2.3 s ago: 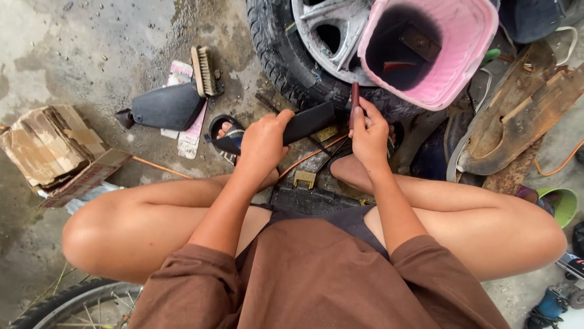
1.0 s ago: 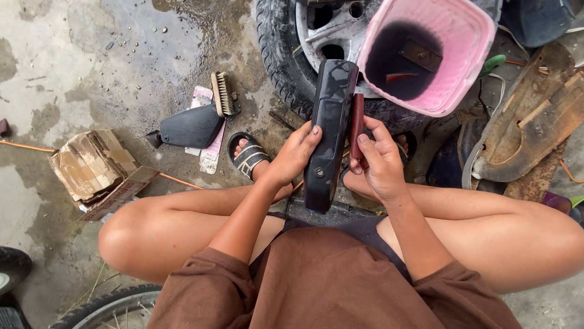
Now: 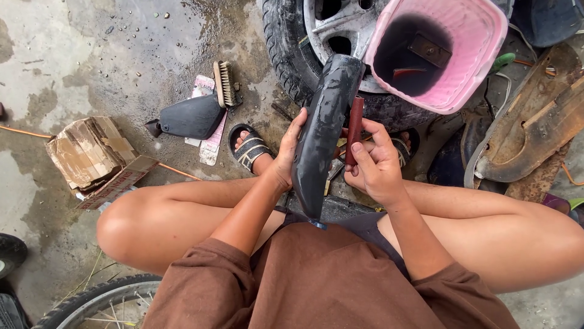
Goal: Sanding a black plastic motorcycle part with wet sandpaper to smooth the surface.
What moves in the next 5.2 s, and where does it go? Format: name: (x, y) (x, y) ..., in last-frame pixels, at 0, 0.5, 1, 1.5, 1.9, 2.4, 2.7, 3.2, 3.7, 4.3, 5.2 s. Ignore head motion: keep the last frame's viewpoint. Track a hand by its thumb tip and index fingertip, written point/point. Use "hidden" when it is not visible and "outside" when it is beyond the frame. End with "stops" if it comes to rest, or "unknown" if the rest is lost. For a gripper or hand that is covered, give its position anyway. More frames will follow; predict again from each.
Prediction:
long black plastic motorcycle cover: (324, 137) (328, 134) (326, 146) (319, 160) (323, 155) (323, 156) (322, 154) (324, 151) (327, 153) (330, 152) (323, 151)
rolled dark red sandpaper: (354, 132) (355, 136) (345, 130) (366, 117) (355, 119) (353, 122) (350, 119) (353, 117) (357, 118) (367, 109) (352, 122)
left hand: (308, 103)/(336, 121) (312, 116)/(331, 124) (318, 119)/(318, 125) (339, 161)/(321, 117) (339, 154)/(324, 117) (340, 152)/(325, 117) (338, 152)/(324, 117) (343, 150)/(326, 114) (344, 151)/(329, 116) (346, 154)/(330, 118) (341, 151)/(329, 114)
right hand: (357, 146)/(358, 123) (351, 153)/(355, 127) (341, 148)/(343, 130) (362, 129)/(365, 115) (353, 127)/(355, 117) (352, 128)/(352, 119) (347, 128)/(349, 118) (350, 127)/(352, 117) (354, 128)/(358, 118) (367, 110)/(367, 107) (347, 129)/(352, 124)

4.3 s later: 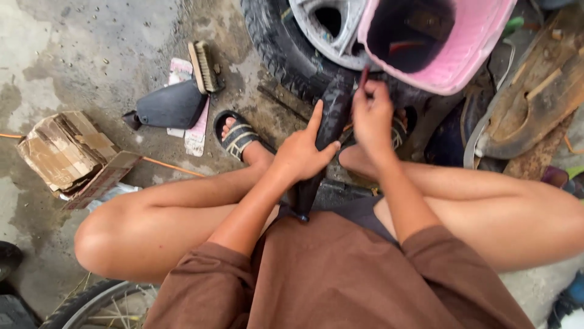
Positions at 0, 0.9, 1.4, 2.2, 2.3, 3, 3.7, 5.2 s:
long black plastic motorcycle cover: (322, 143) (315, 142) (315, 144) (315, 146) (315, 145) (317, 145) (316, 144) (309, 144)
rolled dark red sandpaper: (361, 88) (345, 105) (350, 101) (371, 95) (364, 101) (355, 106) (351, 109) (344, 101)
left hand: (340, 144)/(321, 103) (334, 142)/(320, 99) (334, 143)/(320, 99) (335, 143)/(320, 99) (335, 143)/(322, 99) (337, 144)/(322, 102) (338, 145)/(323, 100) (329, 139)/(318, 96)
right hand: (361, 90)/(361, 86) (340, 113)/(345, 106) (344, 109)/(351, 103) (372, 96)/(373, 94) (364, 104)/(367, 101) (353, 110)/(357, 108) (343, 118)/(350, 113) (341, 112)/(348, 102)

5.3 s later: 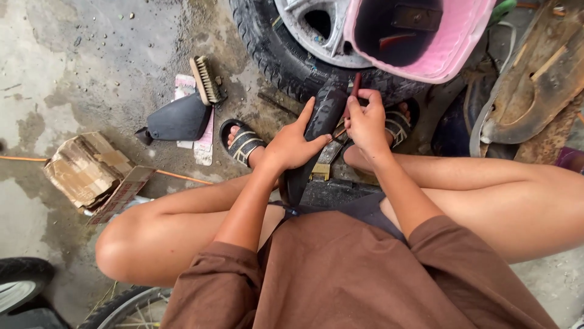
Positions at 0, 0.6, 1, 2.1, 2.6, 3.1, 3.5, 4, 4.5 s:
rolled dark red sandpaper: (353, 95) (345, 92) (364, 90) (353, 101) (358, 91) (364, 90) (361, 88) (346, 92) (344, 85)
left hand: (329, 138)/(313, 99) (329, 138)/(313, 99) (326, 138)/(312, 99) (322, 138)/(311, 99) (317, 135)/(308, 99) (318, 134)/(309, 100) (320, 134)/(308, 99) (320, 132)/(307, 101) (317, 108)/(308, 94)
right hand: (352, 97)/(355, 93) (340, 107)/(344, 99) (365, 91)/(367, 87) (356, 108)/(356, 99) (359, 96)/(357, 89) (364, 95)/(363, 89) (365, 91)/(362, 85) (348, 104)/(347, 94) (346, 93)/(346, 88)

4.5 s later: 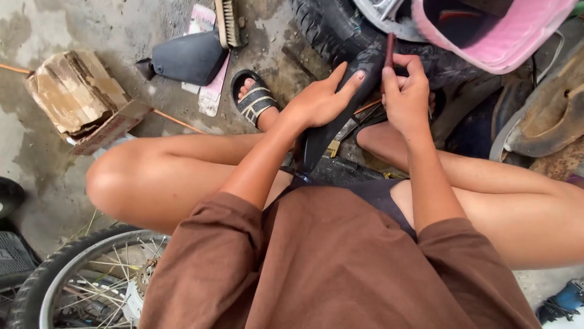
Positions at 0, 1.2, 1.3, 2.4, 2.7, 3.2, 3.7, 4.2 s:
long black plastic motorcycle cover: (339, 104) (341, 113) (340, 113) (342, 111) (339, 114) (332, 113) (319, 50) (297, 34)
rolled dark red sandpaper: (388, 58) (390, 70) (388, 71) (389, 76) (392, 74) (402, 75) (390, 77) (381, 81)
left hand: (362, 75)/(345, 60) (356, 88)/(344, 71) (355, 90)/(343, 73) (357, 86)/(343, 69) (355, 89)/(342, 72) (348, 82)/(340, 71) (319, 23)/(310, 19) (298, 25)/(260, 25)
right hand: (387, 68)/(388, 62) (384, 74)/(391, 72) (389, 72)/(395, 71) (381, 83)/(388, 80) (387, 79)/(392, 76) (409, 73)/(404, 72) (395, 79)/(393, 77) (384, 87)/(385, 79)

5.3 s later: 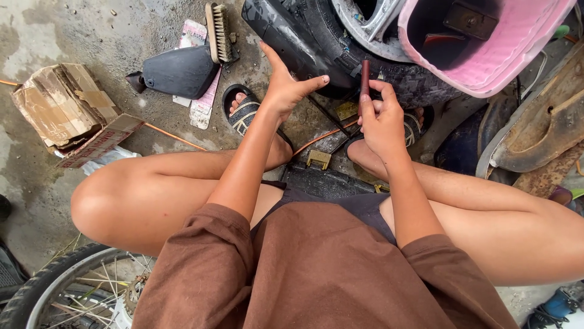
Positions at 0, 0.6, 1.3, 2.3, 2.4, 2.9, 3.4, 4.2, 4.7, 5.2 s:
long black plastic motorcycle cover: (298, 48) (295, 46) (293, 43) (290, 42) (289, 41) (289, 43) (287, 40) (289, 41) stops
rolled dark red sandpaper: (365, 84) (348, 73) (342, 68) (341, 82) (339, 65) (337, 79) (331, 79) (341, 72) (346, 72) (351, 72)
right hand: (364, 97)/(365, 86) (352, 83)/(348, 68) (348, 82)/(348, 65) (348, 105)/(348, 86) (348, 83)/(348, 65) (344, 103)/(344, 81) (340, 105)/(339, 82) (344, 97)/(347, 72) (344, 93)/(350, 73) (351, 89)/(354, 73)

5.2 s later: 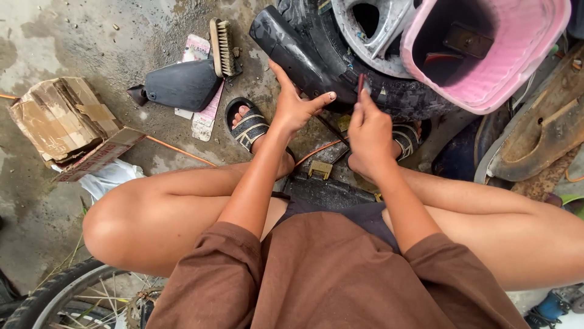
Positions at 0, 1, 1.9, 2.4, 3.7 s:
long black plastic motorcycle cover: (302, 60) (302, 60) (311, 63) (330, 69) outside
rolled dark red sandpaper: (360, 91) (359, 92) (420, 97) (441, 112) (434, 122)
left hand: (332, 91)/(267, 60) (332, 91)/(268, 59) (340, 125)/(279, 65) (357, 141)/(299, 60) outside
right hand: (359, 106)/(361, 91) (357, 106)/(360, 89) (428, 103)/(421, 82) (452, 121)/(442, 97) (573, 193)/outside

